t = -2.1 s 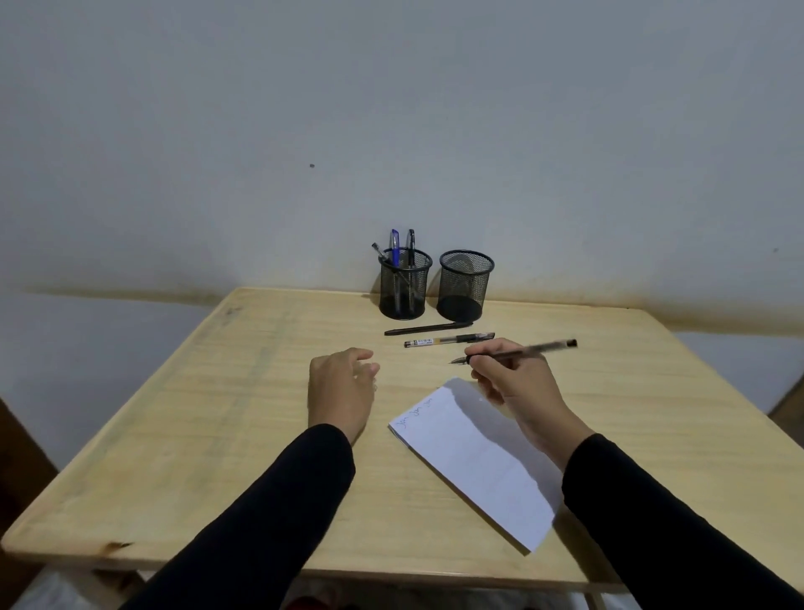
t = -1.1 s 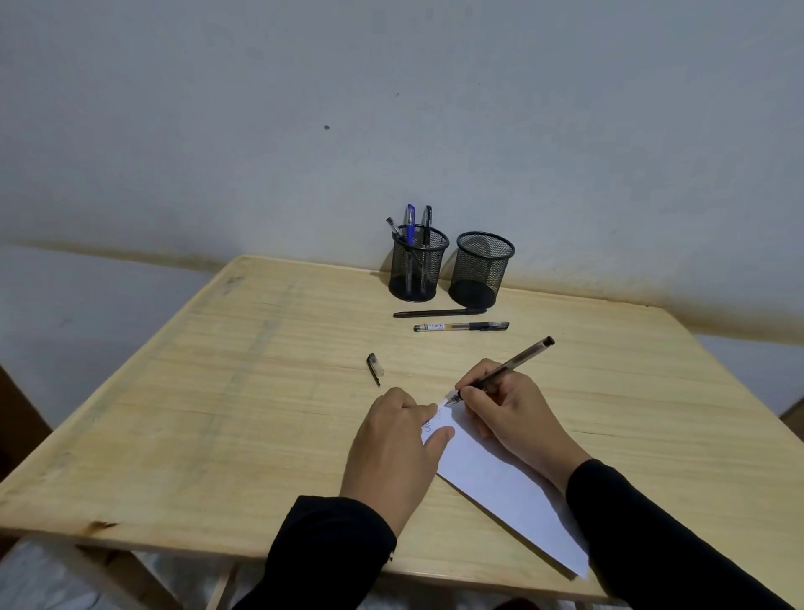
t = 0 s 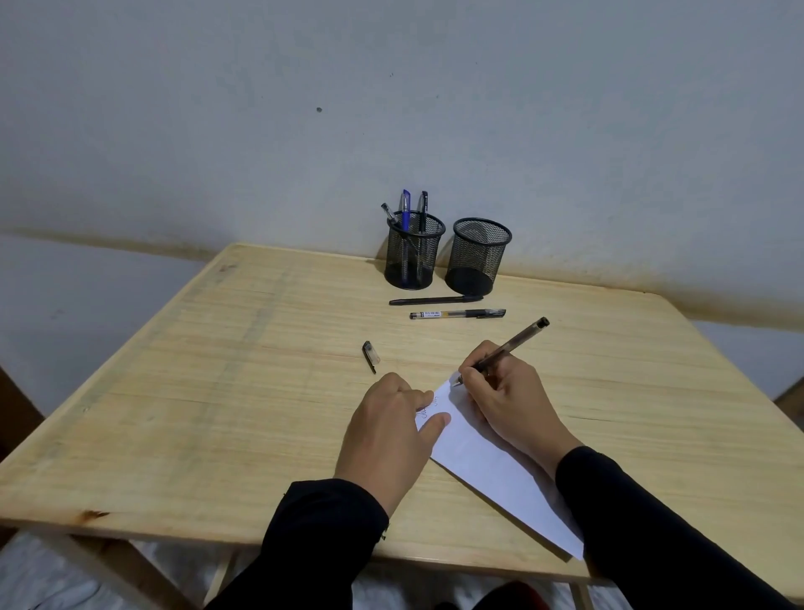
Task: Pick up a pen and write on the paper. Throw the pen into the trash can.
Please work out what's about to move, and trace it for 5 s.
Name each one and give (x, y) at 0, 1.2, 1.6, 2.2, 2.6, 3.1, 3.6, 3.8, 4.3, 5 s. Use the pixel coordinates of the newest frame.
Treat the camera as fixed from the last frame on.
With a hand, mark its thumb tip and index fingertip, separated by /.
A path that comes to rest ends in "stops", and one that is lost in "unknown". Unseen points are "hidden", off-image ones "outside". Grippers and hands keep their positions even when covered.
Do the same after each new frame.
clear gel pen with black grip: (504, 350) (514, 298) (512, 296) (497, 309) (663, 305) outside outside outside hidden hidden
clear pen cap with black clip: (369, 356) (438, 275) (453, 273) hidden hidden hidden hidden hidden hidden hidden
left hand: (445, 399)/(429, 371) (434, 266)/(436, 270) (450, 265)/(454, 266) (478, 229)/(476, 219) (590, 252)/(565, 244) outside outside outside outside (751, 333)/(702, 332)
right hand: (466, 367)/(458, 380) (479, 287)/(477, 293) (484, 278)/(484, 286) (475, 264)/(465, 257) (650, 263)/(641, 259) outside outside outside outside outside

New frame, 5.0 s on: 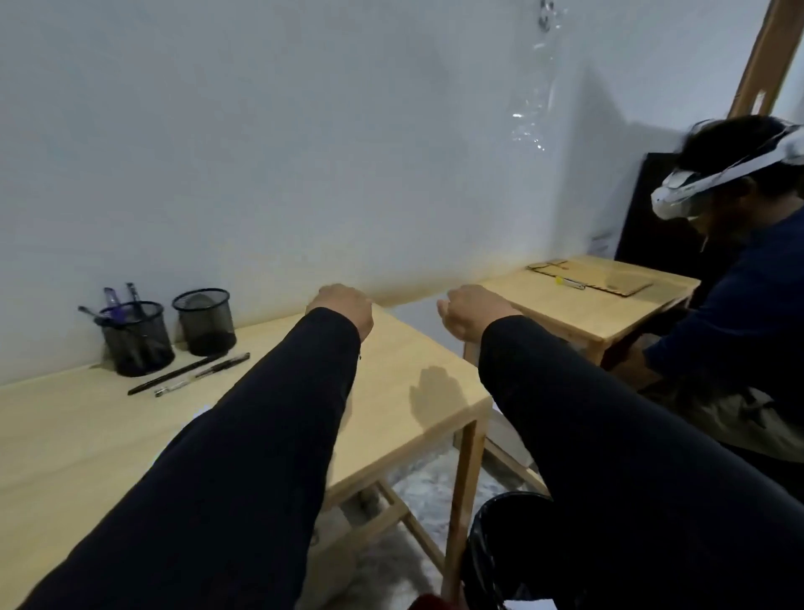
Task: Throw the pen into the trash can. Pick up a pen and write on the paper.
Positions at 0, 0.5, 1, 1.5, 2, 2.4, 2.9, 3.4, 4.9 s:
clear gel pen with black grip: (203, 374) (203, 374) (203, 374) (202, 360) (207, 339) (199, 339) (233, 349) (231, 368) (234, 368)
clear pen cap with black clip: hidden hidden hidden hidden hidden (109, 359) (103, 423) (108, 427) (108, 427)
left hand: (355, 304)/(344, 313) (150, 302)/(146, 297) (143, 383)/(142, 366) (150, 360)/(132, 340) (131, 355)/(143, 351) (88, 366)/(101, 354) (103, 423)/(109, 420) (162, 440)/(165, 430) (128, 423)/(120, 406)
right hand: (450, 300)/(454, 312) (245, 291)/(264, 298) (191, 364)/(188, 370) (194, 350)/(191, 356) (167, 336)/(166, 341) (162, 333)/(162, 341) (196, 345)/(178, 350) (189, 394)/(180, 401) (202, 393)/(200, 406)

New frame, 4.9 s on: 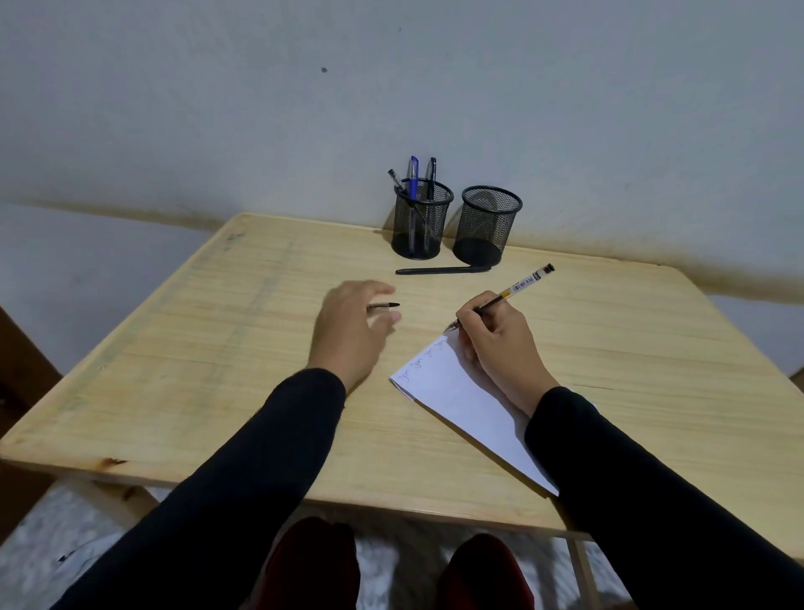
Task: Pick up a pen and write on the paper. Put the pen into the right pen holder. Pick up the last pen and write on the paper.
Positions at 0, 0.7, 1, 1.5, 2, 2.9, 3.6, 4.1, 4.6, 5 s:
clear gel pen with black grip: (501, 297) (501, 262) (496, 257) (457, 256) (528, 214) (509, 205) (493, 210) stops
black ballpoint pen: (442, 270) (442, 270) (442, 270) (442, 270) (442, 270) (442, 270) (451, 266) (472, 228) (444, 200) (459, 218)
clear pen cap with black clip: (383, 306) (426, 262) (425, 266) hidden hidden hidden hidden hidden hidden hidden
left hand: (395, 309)/(394, 288) (418, 267)/(429, 261) (426, 264)/(443, 259) (399, 234)/(397, 218) (496, 167)/(489, 157) (505, 208)/(467, 190) (428, 272)/(433, 268) (448, 249)/(457, 241) (426, 184)/(429, 180) (391, 221)/(394, 222)
right hand: (466, 312)/(460, 326) (470, 259)/(476, 264) (463, 254)/(476, 264) (466, 264)/(453, 246) (511, 194)/(514, 194) (507, 189)/(513, 197) (477, 267)/(483, 266) (475, 222)/(479, 227) (440, 212)/(426, 207) (457, 218)/(446, 213)

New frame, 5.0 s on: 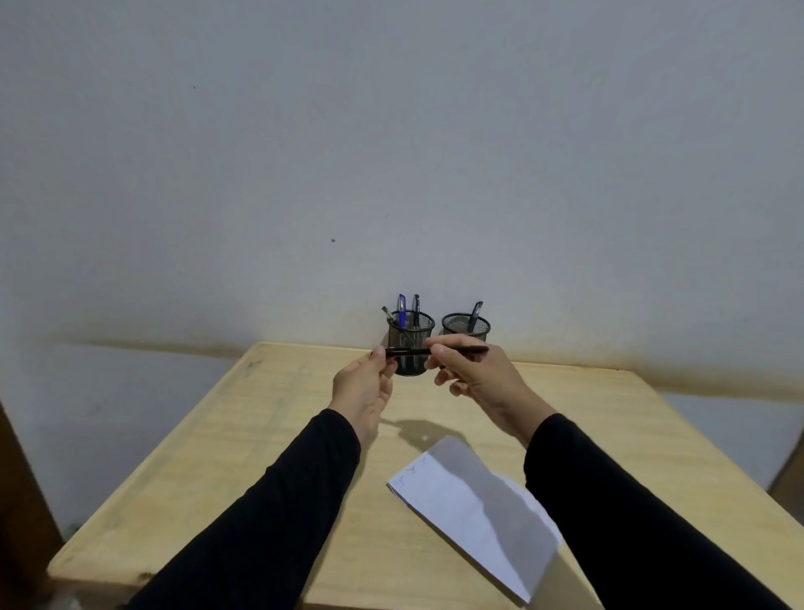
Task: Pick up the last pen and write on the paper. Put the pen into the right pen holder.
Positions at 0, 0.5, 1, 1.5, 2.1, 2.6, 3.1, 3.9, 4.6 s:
black ballpoint pen: (433, 351) (492, 375) (483, 400) (483, 420) (478, 416) (478, 417) (487, 412) (478, 380) (483, 375)
black pen cap: hidden (366, 384) (372, 400) (378, 417) (378, 417) (378, 417) (378, 417) (412, 373) (433, 365)
left hand: (385, 351)/(387, 352) (357, 368)/(361, 368) (390, 406)/(380, 400) (438, 464)/(430, 441) (437, 461)/(429, 438) (436, 461)/(427, 439) (392, 405)/(388, 386) (409, 371)/(411, 365) (434, 365)/(442, 363)
right hand: (433, 350)/(425, 345) (476, 365)/(468, 374) (471, 392)/(456, 394) (458, 433)/(448, 431) (456, 432)/(452, 444) (457, 431)/(453, 445) (464, 423)/(459, 434) (461, 382)/(451, 380) (458, 372)/(462, 383)

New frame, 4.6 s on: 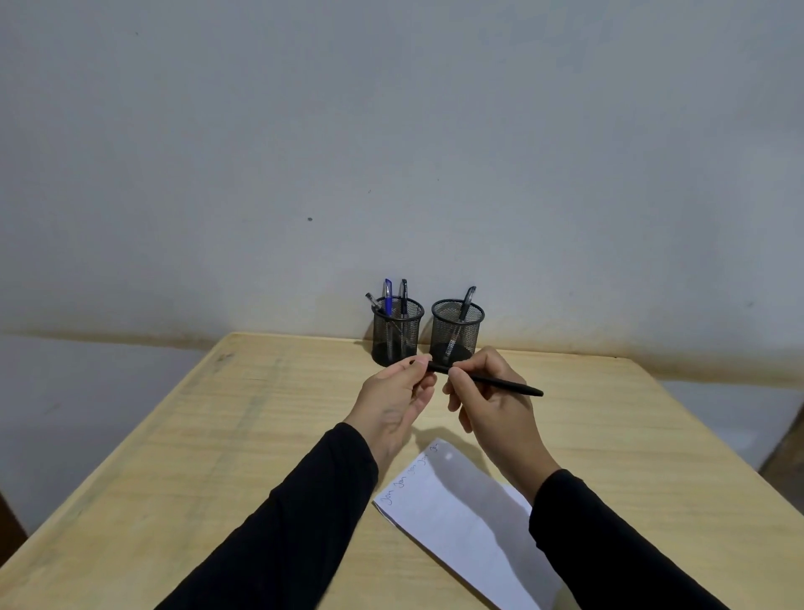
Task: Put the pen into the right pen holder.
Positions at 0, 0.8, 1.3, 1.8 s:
black ballpoint pen: (481, 379) (491, 330) (498, 276) (476, 313)
left hand: (424, 360)/(433, 358) (464, 282)/(464, 273) (467, 314)/(431, 302) (467, 315)/(432, 304)
right hand: (452, 371)/(456, 383) (480, 323)/(479, 324) (494, 272)/(500, 276) (471, 305)/(479, 305)

